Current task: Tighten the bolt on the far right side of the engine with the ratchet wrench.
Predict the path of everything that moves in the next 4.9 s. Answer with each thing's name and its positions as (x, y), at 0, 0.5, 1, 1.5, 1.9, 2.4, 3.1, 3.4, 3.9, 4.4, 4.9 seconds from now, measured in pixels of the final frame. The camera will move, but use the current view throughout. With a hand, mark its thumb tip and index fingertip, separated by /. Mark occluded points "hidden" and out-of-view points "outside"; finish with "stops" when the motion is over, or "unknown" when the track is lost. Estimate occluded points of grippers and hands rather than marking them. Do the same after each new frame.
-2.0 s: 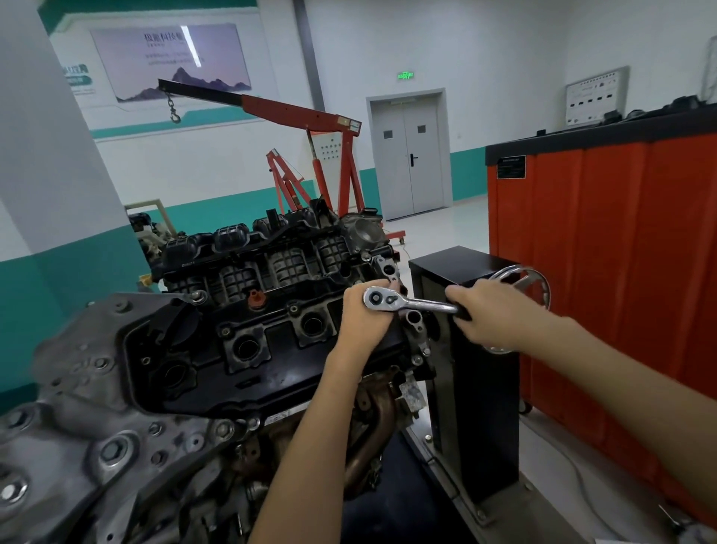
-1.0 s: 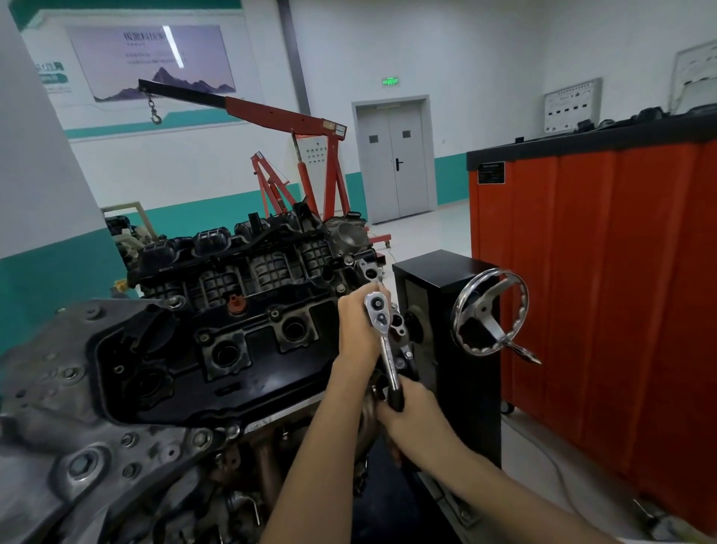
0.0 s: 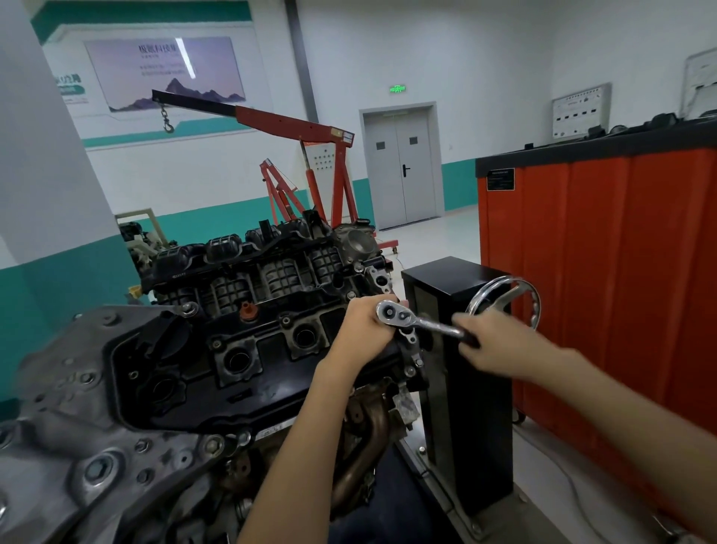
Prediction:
chrome ratchet wrench with black grip: (430, 325) (397, 360) (413, 350) (430, 318) (398, 362) (407, 349) (404, 344) (392, 358) (407, 353) (426, 317) (394, 363)
left hand: (404, 302)/(384, 324) (399, 293)/(391, 322) (397, 293)/(391, 321) (400, 300)/(385, 323) (394, 302)/(382, 319) (387, 294)/(374, 319) (391, 293)/(372, 321) (392, 294)/(370, 320) (391, 291)/(380, 317) (392, 308)/(377, 322) (391, 296)/(375, 319)
right hand: (457, 346)/(461, 345) (392, 417)/(389, 417) (422, 398)/(422, 394) (459, 329)/(463, 323) (393, 422)/(392, 420) (426, 394)/(426, 388) (421, 384)/(424, 383) (396, 412)/(399, 414) (413, 395)/(418, 397) (454, 322)/(458, 315) (395, 416)/(390, 413)

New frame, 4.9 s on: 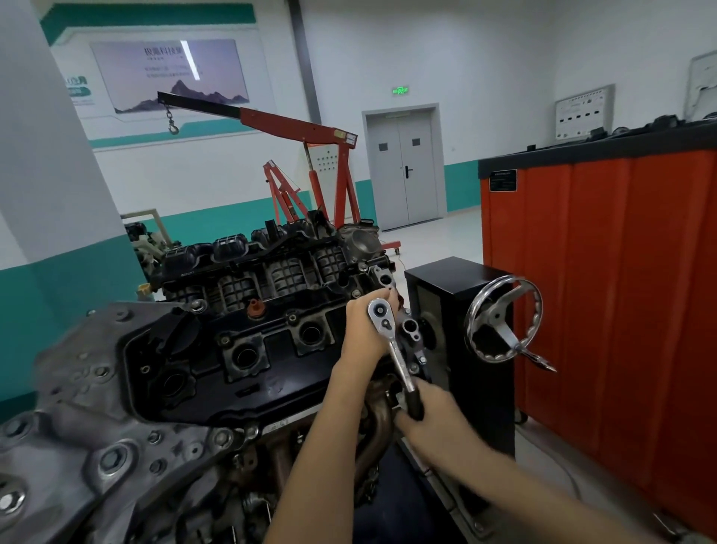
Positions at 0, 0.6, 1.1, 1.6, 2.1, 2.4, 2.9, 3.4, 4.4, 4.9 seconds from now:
chrome ratchet wrench with black grip: (398, 359) (410, 358) (424, 329) (422, 343) (403, 360) (422, 327) (397, 359) (405, 334) (408, 351) (408, 354)
left hand: (395, 294)/(380, 316) (400, 301)/(397, 318) (402, 289)/(382, 319) (402, 298)/(383, 320) (401, 295)/(400, 319) (397, 299)/(381, 320) (395, 297)/(388, 316) (382, 285)/(372, 309) (397, 297)/(387, 319) (393, 292)/(385, 313)
right hand: (399, 411)/(394, 407) (400, 412)/(399, 407) (447, 350)/(454, 352) (438, 382)/(439, 386) (389, 413)/(390, 412) (451, 351)/(451, 347) (388, 421)/(385, 418) (429, 373)/(431, 370) (417, 401)/(412, 401) (406, 406)/(405, 403)

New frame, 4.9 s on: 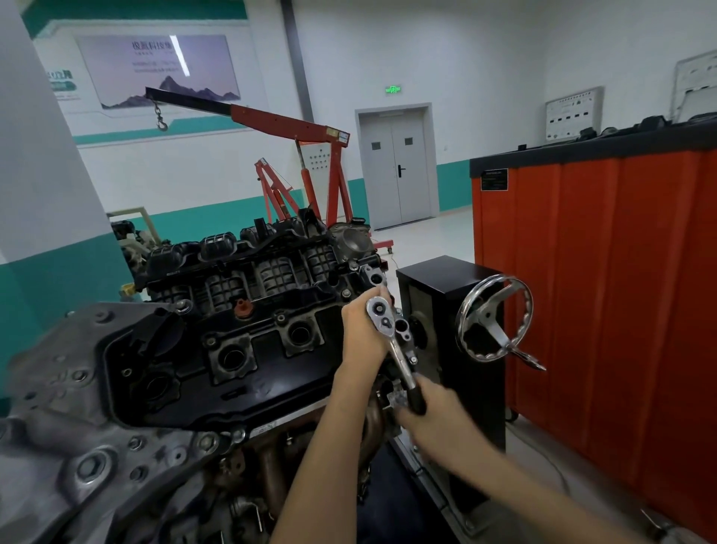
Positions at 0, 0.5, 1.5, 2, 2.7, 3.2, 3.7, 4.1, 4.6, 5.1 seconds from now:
chrome ratchet wrench with black grip: (399, 354) (420, 319) (398, 360) (419, 319) (420, 313) (398, 353) (398, 352) (424, 321) (389, 358) (406, 339)
left hand: (384, 292)/(375, 313) (389, 293)/(374, 318) (387, 294)/(377, 315) (393, 296)/(378, 325) (390, 296)/(375, 320) (388, 297)/(373, 317) (383, 296)/(384, 315) (388, 306)/(379, 320) (387, 303)/(385, 317) (379, 297)/(371, 313)
right hand: (397, 408)/(396, 404) (451, 331)/(454, 327) (390, 416)/(390, 409) (442, 332)/(452, 336) (446, 315)/(457, 311) (402, 403)/(404, 410) (402, 397)/(403, 396) (452, 341)/(459, 337) (377, 413)/(379, 418) (425, 377)/(430, 377)

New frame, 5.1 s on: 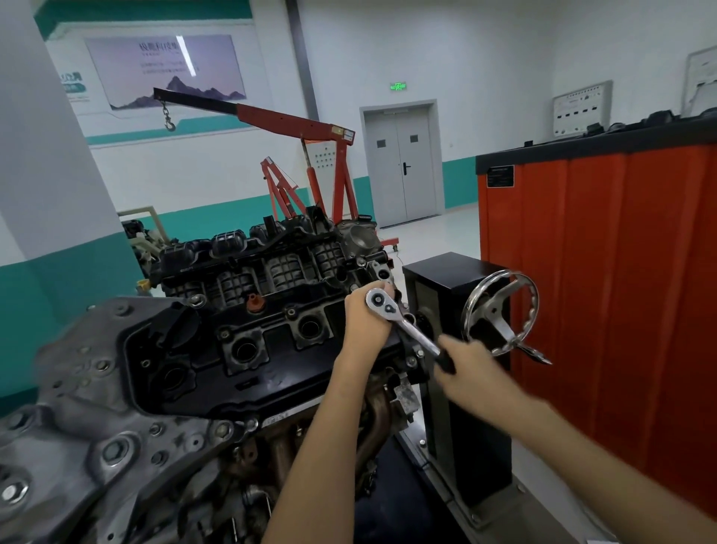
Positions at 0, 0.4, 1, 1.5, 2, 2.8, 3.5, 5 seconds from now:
chrome ratchet wrench with black grip: (413, 332) (417, 340) (393, 349) (410, 338) (423, 317) (427, 310) (421, 307) (415, 329)
left hand: (386, 291)/(379, 307) (395, 298)/(384, 315) (391, 289)/(379, 308) (388, 294)/(384, 310) (403, 293)/(382, 316) (394, 291)/(385, 311) (390, 291)/(378, 309) (384, 289)/(381, 308)
right hand: (432, 368)/(437, 368) (430, 382)/(427, 379) (385, 402)/(381, 397) (425, 384)/(421, 376) (453, 338)/(452, 337) (460, 320)/(463, 313) (458, 314)/(458, 309) (438, 362)/(443, 360)

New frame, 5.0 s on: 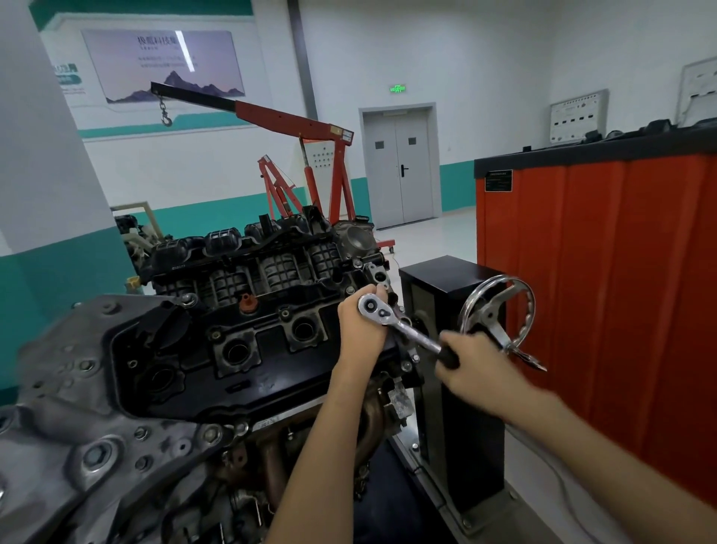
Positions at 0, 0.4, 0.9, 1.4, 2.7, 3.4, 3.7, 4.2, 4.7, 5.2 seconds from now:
chrome ratchet wrench with black grip: (411, 333) (412, 344) (399, 356) (420, 315) (424, 330) (418, 340) (414, 325) (430, 317) (399, 351) (403, 357)
left hand: (380, 292)/(377, 312) (394, 296)/(380, 317) (389, 310)/(397, 307) (389, 292)/(376, 316) (395, 302)/(380, 317) (394, 301)/(378, 316) (382, 292)/(372, 311) (390, 306)/(383, 319) (387, 298)/(381, 311) (386, 295)/(379, 312)
right hand: (434, 367)/(439, 366) (425, 390)/(426, 391) (381, 410)/(381, 407) (452, 328)/(460, 323) (448, 359)/(454, 361) (432, 381)/(437, 382) (443, 347)/(452, 343) (459, 334)/(464, 328) (398, 412)/(400, 409) (397, 410)/(400, 406)

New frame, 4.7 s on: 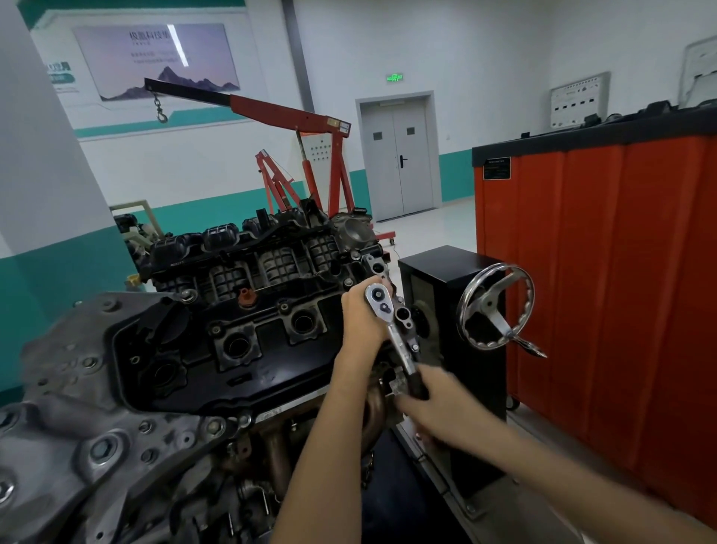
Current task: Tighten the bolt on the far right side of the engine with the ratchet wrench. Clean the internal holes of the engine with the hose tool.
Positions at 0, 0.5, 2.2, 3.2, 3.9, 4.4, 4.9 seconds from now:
flexible metal hose tool with black handle: hidden hidden outside hidden hidden (200, 329) (402, 384)

